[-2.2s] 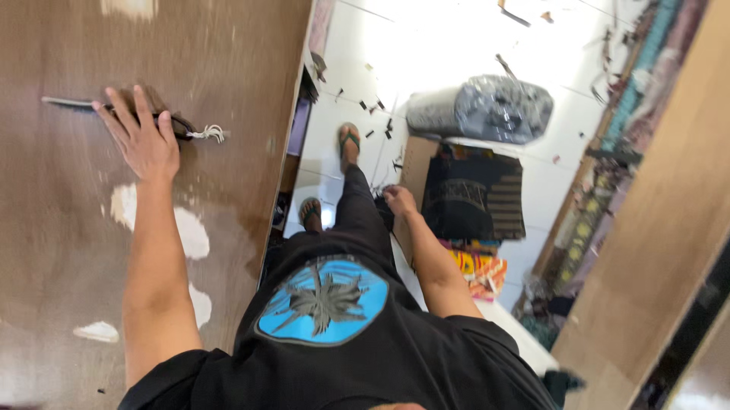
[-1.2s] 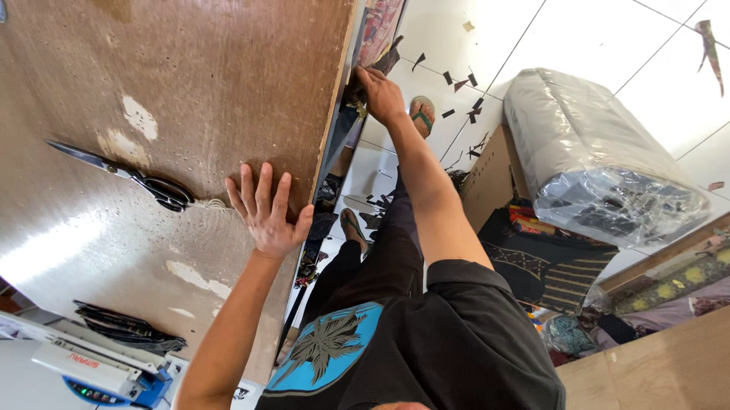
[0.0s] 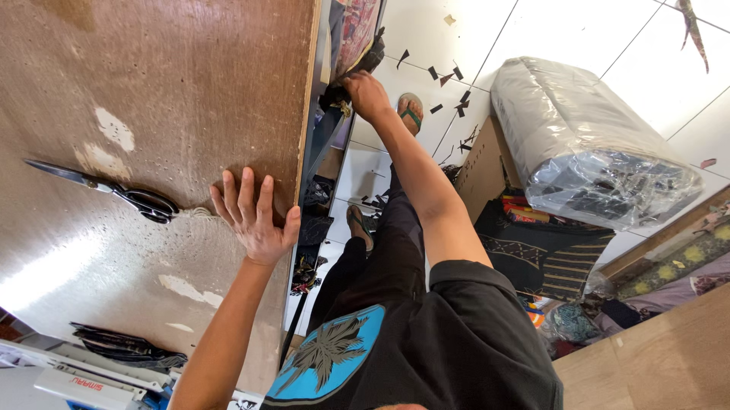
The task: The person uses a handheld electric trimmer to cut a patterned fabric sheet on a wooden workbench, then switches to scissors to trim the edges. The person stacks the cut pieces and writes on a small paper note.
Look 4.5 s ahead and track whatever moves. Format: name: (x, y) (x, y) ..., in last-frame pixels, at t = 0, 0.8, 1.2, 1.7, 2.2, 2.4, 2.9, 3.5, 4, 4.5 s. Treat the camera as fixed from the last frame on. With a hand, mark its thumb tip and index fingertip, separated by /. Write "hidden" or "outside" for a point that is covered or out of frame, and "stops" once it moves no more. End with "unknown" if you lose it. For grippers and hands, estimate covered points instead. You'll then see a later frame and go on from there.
long dark patterned fabric strip: hidden (330, 105) (321, 181) (430, 249) outside outside outside outside outside outside
left hand: (296, 207)/(269, 178) (296, 205)/(269, 175) (289, 206)/(263, 176) (287, 248)/(263, 215) (277, 375)/(293, 366) (243, 399)/(249, 388) (251, 408)/(254, 400) (242, 404)/(246, 401) (204, 395)/(203, 393) (148, 369)/(155, 364)
right hand: (347, 83)/(344, 84) (324, 106)/(328, 105) (349, 140)/(353, 144) (412, 246)/(414, 236) outside/(262, 402) outside outside/(155, 409) (145, 352)/(143, 348) (149, 347)/(136, 344) (133, 355)/(138, 341)

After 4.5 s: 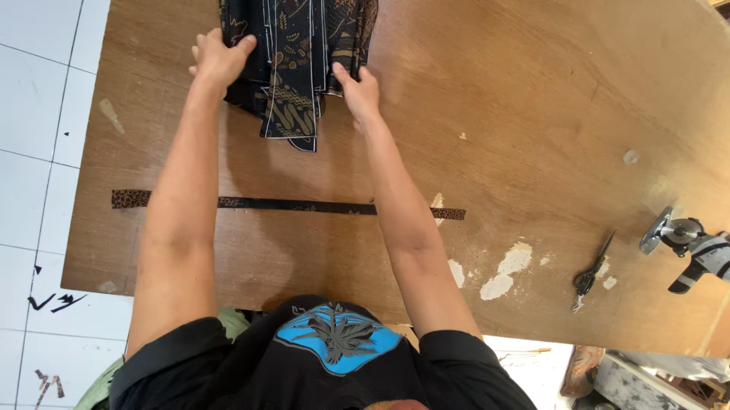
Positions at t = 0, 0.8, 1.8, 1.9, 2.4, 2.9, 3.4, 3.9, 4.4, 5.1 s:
long dark patterned fabric strip: (291, 205) (291, 205) (291, 205) (291, 205) (281, 219) (277, 185) (472, 286) hidden hidden hidden
stack of cut patterned fabric pieces: (297, 57) (336, 187) (337, 181) (337, 186) (336, 183) (336, 183) (336, 183) hidden hidden hidden
left hand: (252, 43)/(232, 39) (289, 239)/(276, 215) (349, 230)/(348, 197) (327, 225)/(325, 196) (236, 190)/(230, 187) (225, 180)/(233, 153) (423, 354)/(432, 354) (477, 344)/(499, 346) (489, 346)/(511, 355) (489, 354)/(510, 365)
right hand: (338, 70)/(342, 73) (362, 269)/(364, 254) (375, 124)/(382, 135) (394, 135)/(391, 138) (421, 221)/(424, 218) (448, 275)/(462, 269) (353, 363)/(348, 353) outside outside outside

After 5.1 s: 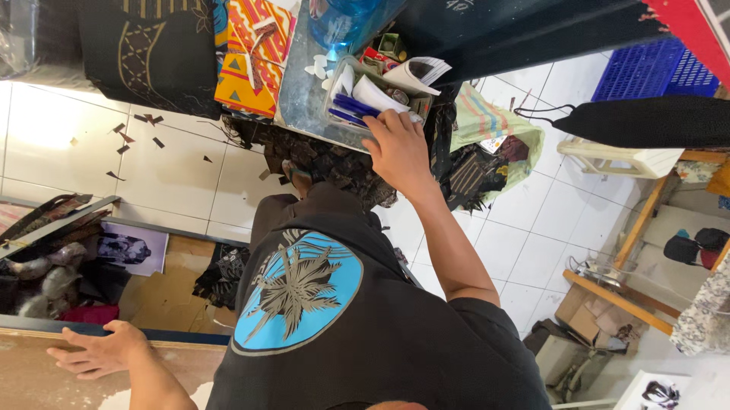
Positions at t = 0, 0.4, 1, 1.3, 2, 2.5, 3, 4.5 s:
dark green pencil: hidden hidden hidden hidden hidden (435, 136) (451, 136) hidden
right hand: (366, 144)/(368, 121) (365, 142)/(367, 121) (370, 140)/(369, 124) (366, 140)/(370, 127) (422, 117)/(418, 115) (427, 130)/(428, 126) (441, 123)/(443, 120) (402, 123)/(388, 102)

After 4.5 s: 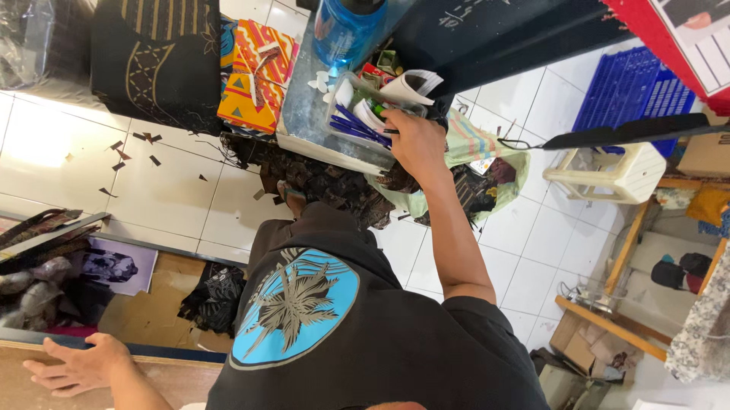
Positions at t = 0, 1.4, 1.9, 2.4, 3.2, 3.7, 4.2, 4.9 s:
small white paper note: (372, 118) (232, 251) (111, 408) outside outside outside outside outside
dark green pencil: hidden (276, 255) (153, 398) outside outside outside outside outside
left hand: (90, 344)/(44, 340) (73, 337)/(55, 335) outside outside outside outside outside outside
right hand: (398, 131)/(385, 111) (245, 261)/(244, 255) (126, 407)/(122, 402) outside outside outside outside outside

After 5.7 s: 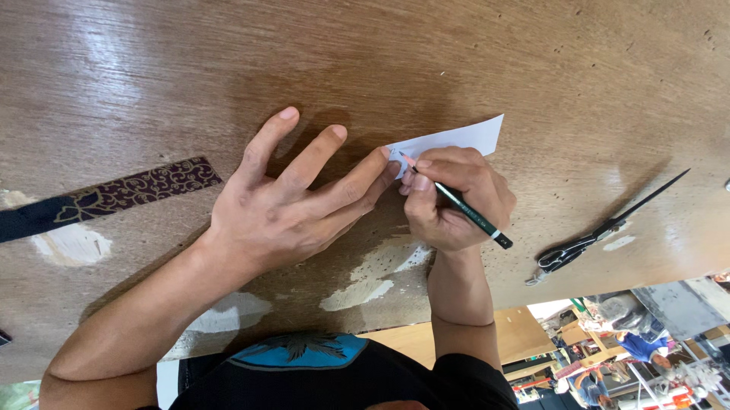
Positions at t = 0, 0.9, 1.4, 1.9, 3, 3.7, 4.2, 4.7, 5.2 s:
dark green pencil: (456, 200) (465, 208) (454, 200) (474, 197) (476, 193) (482, 193) (483, 193) (480, 207) (448, 211)
right hand: (421, 163)/(428, 165) (432, 170)/(439, 167) (418, 160)/(423, 164) (439, 162)/(448, 164) (441, 156)/(451, 158) (449, 157)/(454, 158) (453, 156)/(459, 157) (446, 178)/(462, 166) (415, 177)/(422, 174)

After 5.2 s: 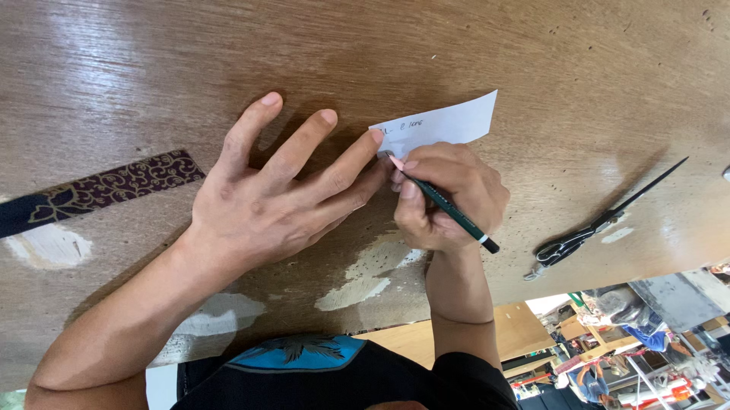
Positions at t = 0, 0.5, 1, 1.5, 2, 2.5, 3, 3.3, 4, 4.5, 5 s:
dark green pencil: (443, 203) (437, 201) (445, 199) (446, 198) (449, 197) (453, 196) (458, 194) (459, 195) (456, 194) (450, 195) (530, 211)
left hand: (358, 198)/(369, 153) (359, 189)/(365, 157) (359, 196)/(373, 156) (357, 195)/(373, 154) (359, 197)/(372, 157) (356, 198)/(370, 158) (358, 198)/(370, 159) (359, 200)/(371, 159) (359, 199)/(368, 158) (358, 197)/(365, 160) (363, 196)/(375, 169)
right hand: (408, 169)/(415, 165) (399, 165)/(405, 164) (410, 163)/(413, 163) (413, 162)/(415, 163) (418, 161)/(420, 162) (421, 159)/(423, 161) (422, 155)/(428, 159) (425, 155)/(430, 157) (424, 155)/(427, 160) (421, 158)/(422, 157) (525, 200)/(556, 177)

